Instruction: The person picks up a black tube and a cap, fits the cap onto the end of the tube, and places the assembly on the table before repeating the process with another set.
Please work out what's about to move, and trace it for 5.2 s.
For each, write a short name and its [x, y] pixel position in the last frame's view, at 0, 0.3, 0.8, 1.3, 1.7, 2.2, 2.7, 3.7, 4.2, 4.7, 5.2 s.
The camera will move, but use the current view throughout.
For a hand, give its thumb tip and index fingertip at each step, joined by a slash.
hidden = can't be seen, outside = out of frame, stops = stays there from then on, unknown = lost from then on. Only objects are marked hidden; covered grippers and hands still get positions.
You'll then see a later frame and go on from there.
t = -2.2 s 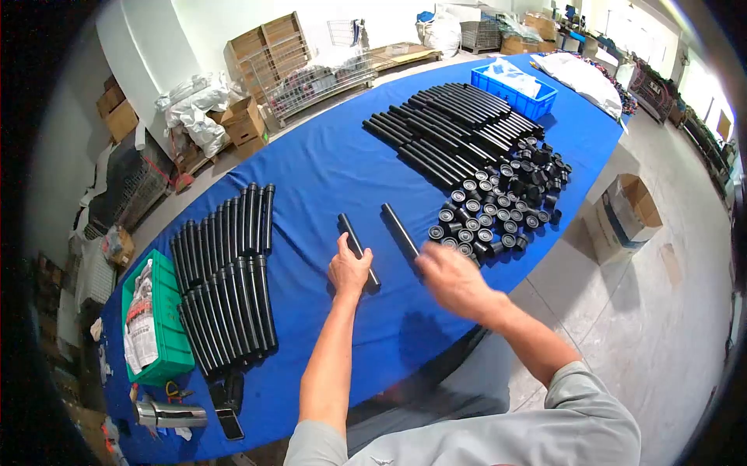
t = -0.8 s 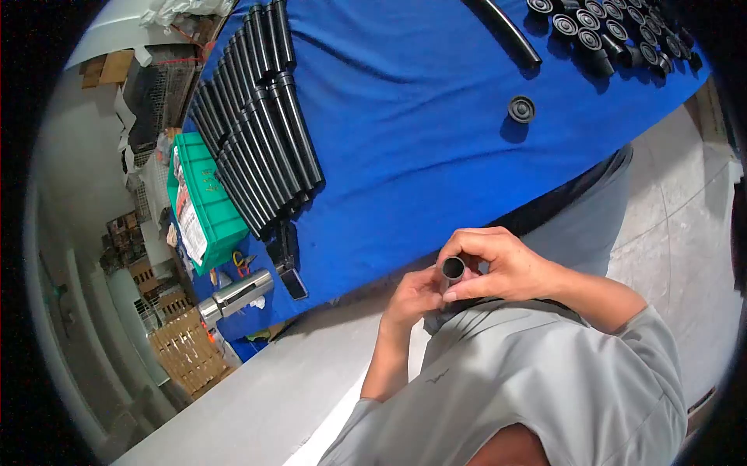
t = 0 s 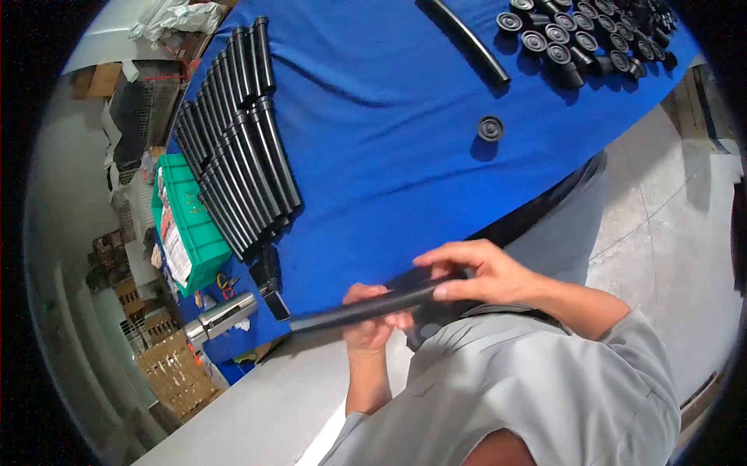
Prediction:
black tube: [376, 306] [395, 289] [430, 305] [430, 306] [393, 284] [362, 221] [361, 169] [365, 172] [362, 172] [370, 140] [388, 119]
black round cap: [490, 129] [490, 129] [490, 129] [490, 129] [490, 129] [496, 134] [501, 139] [462, 152] [452, 155] [464, 136] [483, 130]
left hand: [364, 323]/[375, 292] [383, 304]/[404, 279] [415, 313]/[440, 296] [419, 320]/[436, 307] [430, 318]/[426, 286] [362, 223]/[362, 201] [364, 166]/[364, 145] [401, 164]/[400, 142] [401, 160]/[402, 145] [406, 128]/[413, 118] [373, 112]/[376, 105]
right hand: [437, 296]/[419, 267] [437, 305]/[425, 273] [435, 310]/[422, 289] [428, 306]/[430, 285] [431, 263]/[418, 211] [496, 142]/[482, 108] [512, 153]/[495, 113] [456, 170]/[450, 141] [449, 171]/[440, 142] [456, 152]/[451, 122] [462, 145]/[465, 117]

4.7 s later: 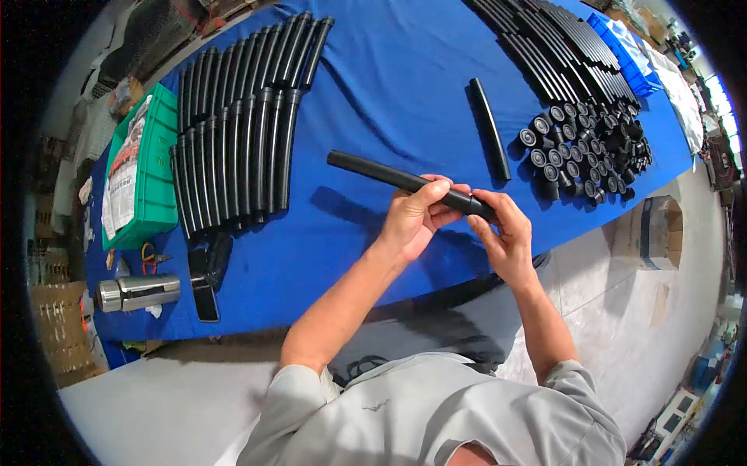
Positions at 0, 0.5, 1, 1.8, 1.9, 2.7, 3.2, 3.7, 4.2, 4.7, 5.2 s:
black tube: [405, 182] [422, 171] [420, 171] [420, 172] [419, 172] [420, 175] [415, 170] [421, 172] stops
left hand: [440, 185]/[447, 180] [418, 160]/[420, 156] [418, 160]/[421, 158] [415, 159]/[418, 158] [416, 159]/[418, 157] [416, 167]/[419, 160] [419, 162]/[418, 158] [421, 165]/[418, 160] [425, 169]/[424, 160] [427, 167]/[425, 157] [429, 173]/[426, 163]
right hand: [471, 218]/[476, 195] [470, 215]/[479, 195] [470, 212]/[477, 194] [464, 221]/[481, 186] [465, 228]/[491, 178] [466, 217]/[475, 200] [459, 216]/[472, 190] [460, 218]/[470, 197] [465, 215]/[461, 204] [464, 217]/[472, 196] [465, 222]/[474, 204]

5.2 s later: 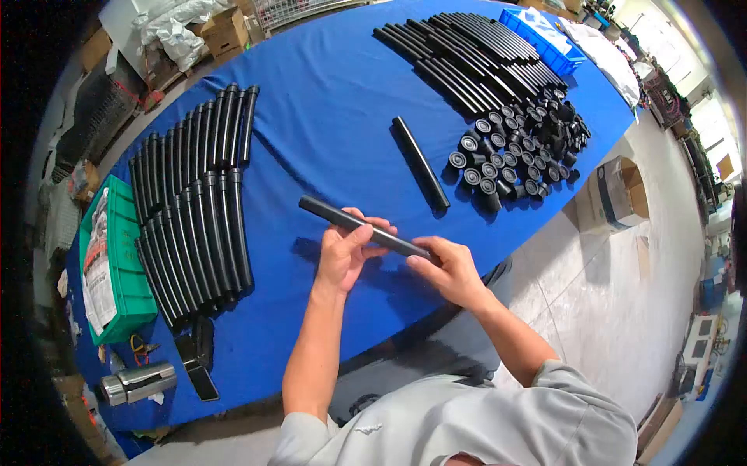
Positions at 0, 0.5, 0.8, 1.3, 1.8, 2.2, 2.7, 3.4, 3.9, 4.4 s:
right hand: [413, 261]/[417, 241] [415, 264]/[414, 249] [417, 264]/[414, 258] [411, 270]/[416, 254] [413, 267]/[417, 244] [417, 272]/[418, 257] [414, 270]/[415, 255] [410, 277]/[413, 249] [415, 265]/[418, 247] [417, 269]/[418, 249]

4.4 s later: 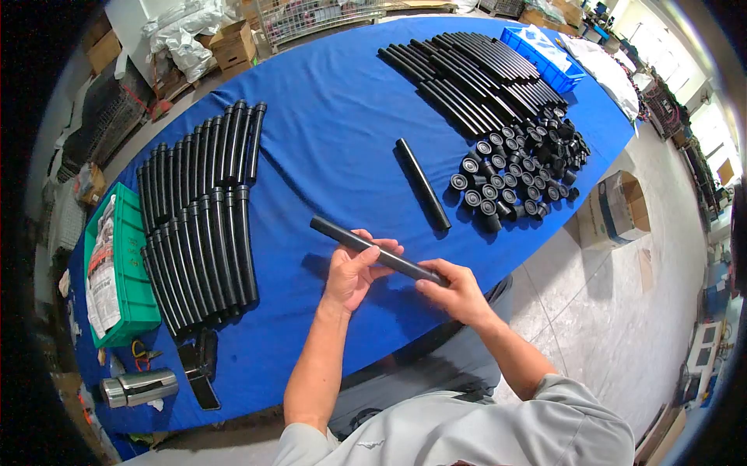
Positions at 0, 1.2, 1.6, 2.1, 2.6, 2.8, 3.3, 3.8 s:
black tube: [376, 252] [371, 249] [367, 247] [370, 246] [365, 245] [362, 246] [368, 250] [367, 250]
black round cap: [440, 281] [441, 268] [437, 260] [442, 259] [437, 253] [435, 257] [436, 273] [432, 274]
left hand: [374, 248]/[372, 236] [368, 245]/[363, 234] [362, 242]/[358, 232] [361, 242]/[355, 232] [359, 241]/[352, 232] [360, 242]/[354, 232] [368, 246]/[360, 234] [371, 245]/[363, 235]
right hand: [418, 288]/[419, 269] [424, 276]/[431, 244] [425, 270]/[424, 248] [418, 264]/[422, 244] [418, 261]/[420, 242] [422, 264]/[421, 247] [421, 274]/[418, 260] [420, 271]/[420, 254]

